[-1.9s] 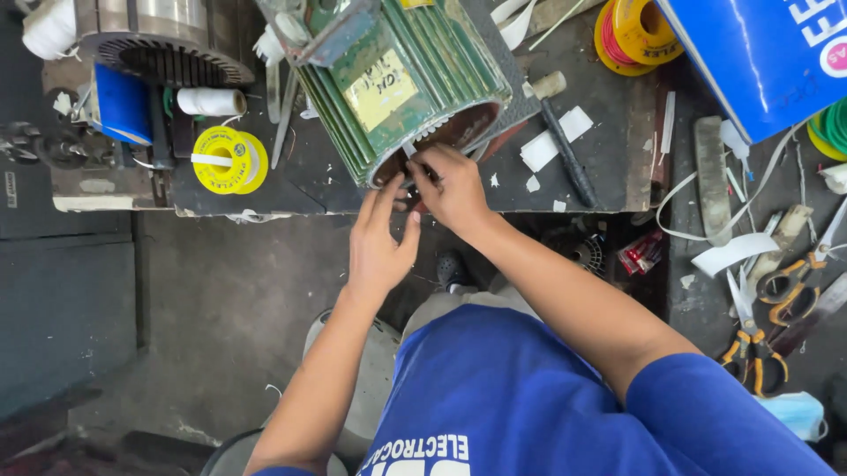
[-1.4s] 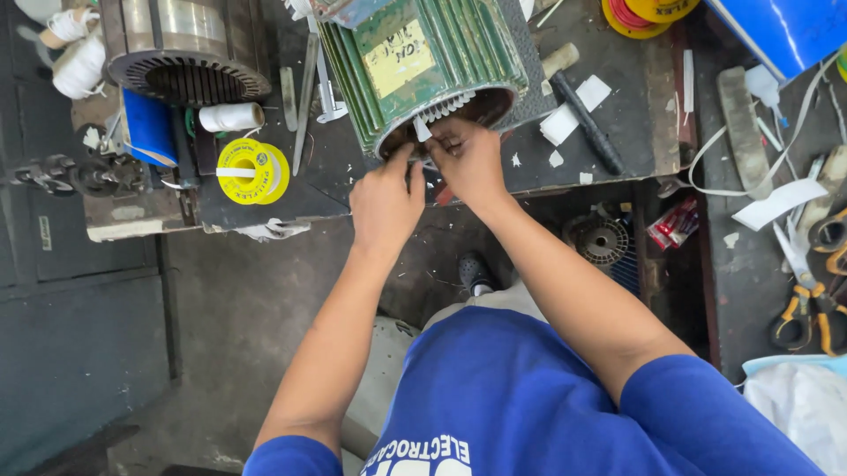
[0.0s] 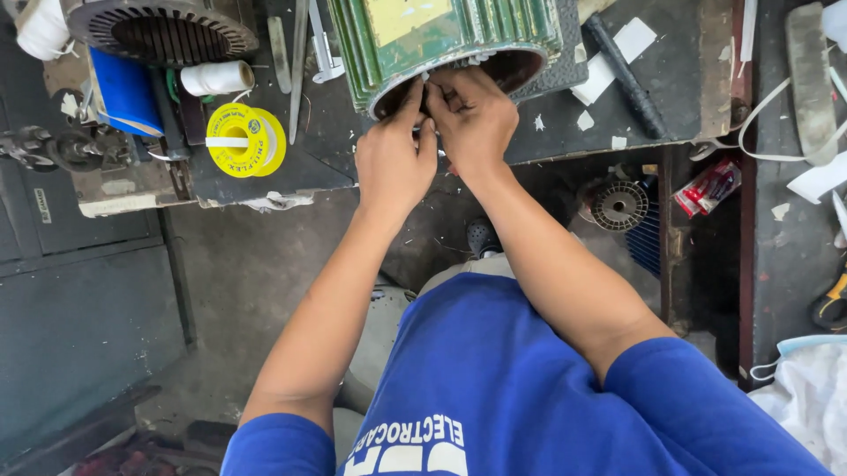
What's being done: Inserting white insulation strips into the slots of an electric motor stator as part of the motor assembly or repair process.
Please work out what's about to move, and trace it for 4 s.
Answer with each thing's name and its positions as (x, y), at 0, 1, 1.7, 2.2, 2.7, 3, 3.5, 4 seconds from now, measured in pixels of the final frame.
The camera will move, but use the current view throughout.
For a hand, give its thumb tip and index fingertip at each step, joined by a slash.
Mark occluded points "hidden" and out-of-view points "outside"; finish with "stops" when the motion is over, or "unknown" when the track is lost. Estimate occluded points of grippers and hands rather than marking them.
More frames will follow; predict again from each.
green finned motor stator housing: (443, 40) (440, 38) (440, 30) (436, 22) (437, 10) (457, 9) stops
black square turntable plate: (566, 63) (566, 63) (566, 63) (566, 63) (508, 109) (456, 146) stops
white insulation strip: (596, 77) (596, 77) (596, 77) (596, 77) (596, 77) (590, 80) (620, 107) (622, 106)
left hand: (426, 123)/(419, 77) (428, 126)/(416, 77) (430, 118)/(417, 77) (357, 112)/(343, 85) (420, 152)/(411, 114) (504, 189)/(508, 168) (622, 98)/(604, 56) (610, 100)/(609, 73)
right hand: (436, 83)/(431, 81) (431, 87)/(430, 80) (429, 78)/(447, 93) (555, 87)/(564, 82) (616, 33)/(615, 18) (570, 110)/(587, 79) (632, 62)/(621, 50) (630, 85)/(627, 69)

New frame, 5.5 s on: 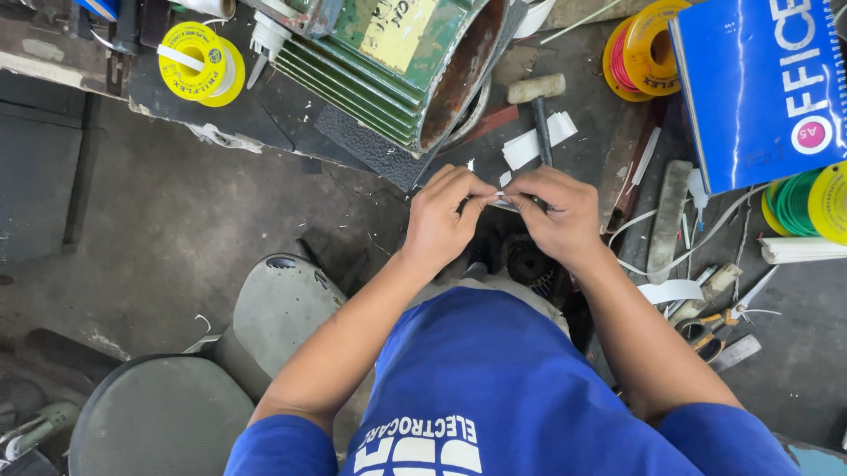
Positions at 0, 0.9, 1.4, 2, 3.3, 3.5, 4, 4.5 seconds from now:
green finned motor stator housing: (390, 59) (390, 59) (390, 59) (390, 59) (384, 34) (381, 25) (387, 32) (388, 37)
black square turntable plate: (377, 149) (377, 149) (377, 149) (377, 149) (385, 157) (383, 156) (374, 149) (423, 155)
white insulation strip: (500, 197) (505, 206) (509, 204) (522, 218) (524, 189) (489, 194) (459, 185) (504, 54)
left hand: (494, 193)/(496, 194) (481, 181)/(486, 178) (485, 191)/(490, 190) (487, 208)/(500, 211) outside outside outside (356, 175)/(370, 144)
right hand: (504, 191)/(505, 191) (492, 193)/(491, 181) (496, 197)/(496, 181) (491, 228)/(495, 200) (510, 197)/(515, 186) (489, 183)/(493, 163) (469, 152)/(456, 123) (489, 41)/(517, 17)

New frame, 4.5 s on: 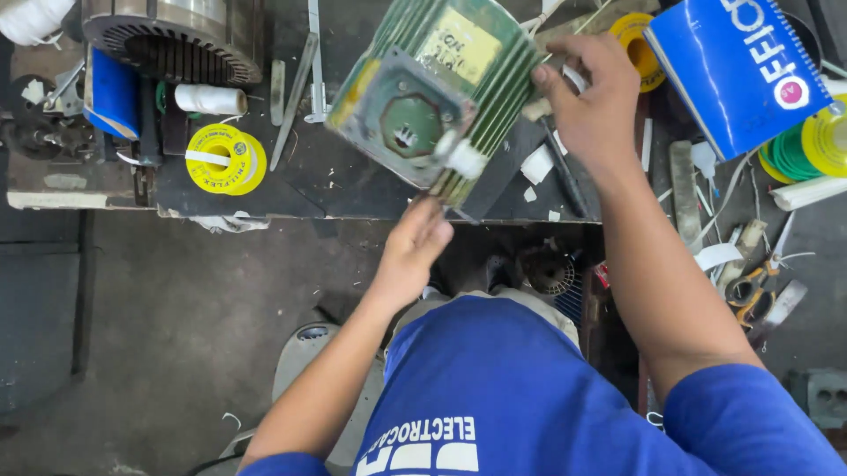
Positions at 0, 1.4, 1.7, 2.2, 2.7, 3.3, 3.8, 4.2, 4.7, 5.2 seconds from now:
green finned motor stator housing: (437, 93) (452, 90) (452, 90) (452, 90) (455, 79) (440, 101) (396, 137) (401, 131) (424, 91) (419, 80)
black square turntable plate: (483, 185) (444, 203) (444, 203) (444, 203) (448, 199) (444, 201) (450, 206) stops
white insulation strip: (572, 79) (532, 241) (558, 254) (572, 266) (568, 196) (531, 168) (526, 157) (491, 160) (515, 160) (542, 160)
left hand: (437, 215)/(438, 185) (520, 231)/(516, 230) (532, 246)/(550, 248) (537, 258)/(556, 259) (574, 83)/(548, 60) (522, 163)/(499, 128) (334, 92)/(331, 102) (348, 68)/(328, 109) (347, 41)/(338, 86) (336, 38)/(339, 81)
right hand: (527, 76)/(548, 52) (522, 250)/(527, 222) (538, 264)/(543, 237) (554, 273)/(553, 255) (564, 197)/(569, 190) (510, 162)/(513, 153) (545, 117)/(532, 119) (516, 94)/(508, 107) (565, 31)/(570, 41) (520, 153)/(540, 134)

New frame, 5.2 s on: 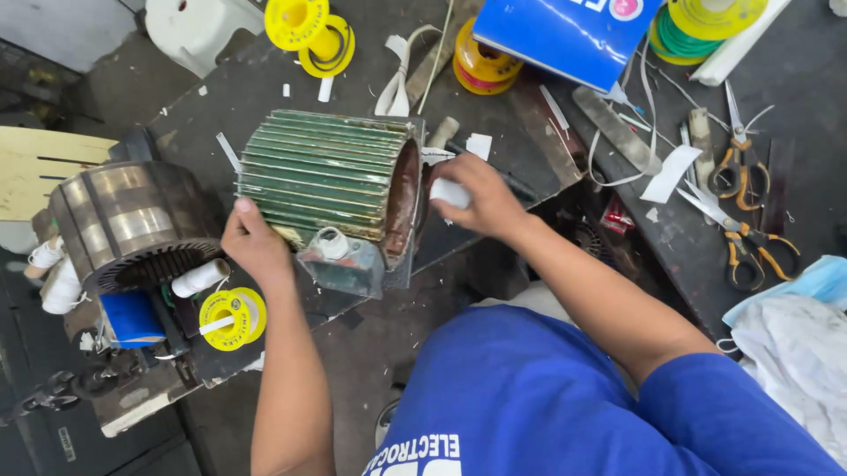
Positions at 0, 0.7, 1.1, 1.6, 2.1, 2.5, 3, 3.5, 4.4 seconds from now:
white insulation strip: (450, 193) (472, 281) (469, 289) (464, 287) (460, 226) hidden hidden hidden (408, 199)
left hand: (244, 203)/(265, 228) (441, 281)/(452, 275) (446, 293)/(454, 292) (423, 278)/(427, 269) (289, 183)/(309, 163) (297, 172)/(308, 159) stops
right hand: (429, 199)/(435, 175) (459, 294)/(453, 275) (460, 300)/(451, 283) (463, 292)/(464, 283) (438, 222)/(438, 217) (399, 207)/(396, 196) (393, 204)/(393, 195) (405, 204)/(404, 203) (416, 206)/(423, 206)

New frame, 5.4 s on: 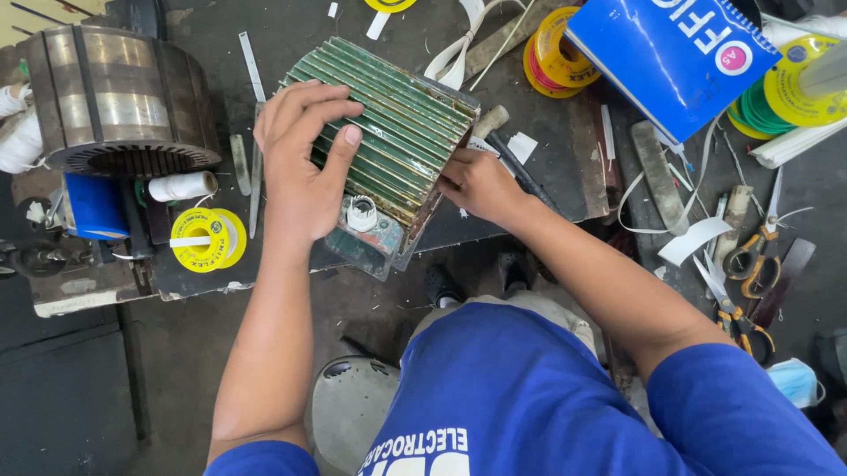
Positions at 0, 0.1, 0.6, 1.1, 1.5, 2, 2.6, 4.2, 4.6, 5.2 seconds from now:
green finned motor stator housing: (371, 143) (372, 143) (377, 140) (376, 141) (378, 142) (375, 143) (377, 144) (385, 132) (383, 135) (390, 128)
black square turntable plate: (410, 245) (410, 245) (410, 245) (410, 245) (410, 245) (410, 245) (382, 251) (433, 209) (433, 209) (417, 226)
left hand: (358, 128)/(360, 114) (359, 128)/(361, 113) (364, 128)/(364, 111) (370, 128)/(366, 112) (369, 131)/(366, 114) (371, 128)/(368, 114) (339, 233)/(333, 214) (384, 222)/(363, 185) (387, 222)/(364, 184) (349, 269)/(344, 245)
right hand: (440, 184)/(451, 185) (438, 182)/(453, 186) (441, 175)/(449, 183) (430, 167)/(422, 148) (425, 170)/(426, 165) (424, 169)/(426, 163) (466, 109)/(452, 97) (569, 97)/(557, 108) unknown

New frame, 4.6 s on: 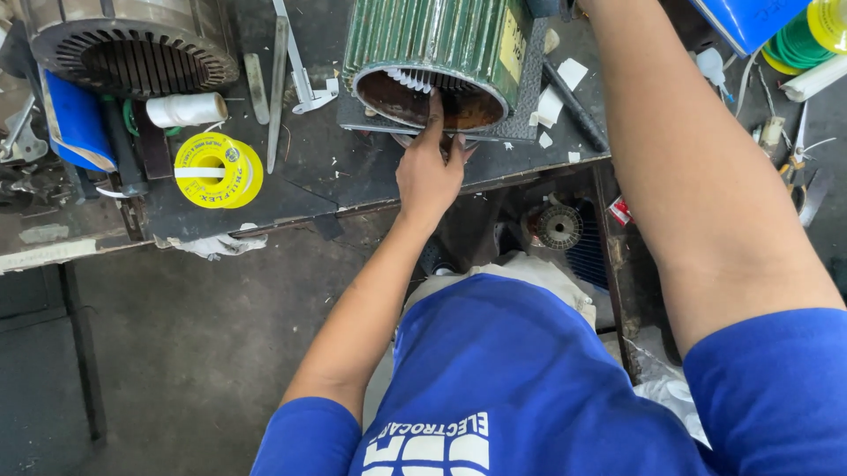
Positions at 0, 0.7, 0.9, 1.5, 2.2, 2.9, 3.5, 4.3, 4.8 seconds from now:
green finned motor stator housing: (434, 56) (445, 46) (448, 43) (455, 31) (456, 71) stops
black square turntable plate: (513, 119) (487, 143) (480, 150) (464, 164) (454, 177) stops
white insulation strip: hidden hidden hidden (550, 104) (592, 173) (636, 259) (637, 271) (580, 256) (624, 249)
left hand: (456, 138)/(433, 93) (437, 172)/(432, 145) (410, 133)/(386, 70) (462, 67)/(435, 20) (595, 171)/(584, 128) (640, 255)/(638, 257) (598, 279)/(583, 254) (579, 256)/(583, 247) (629, 244)/(624, 246)

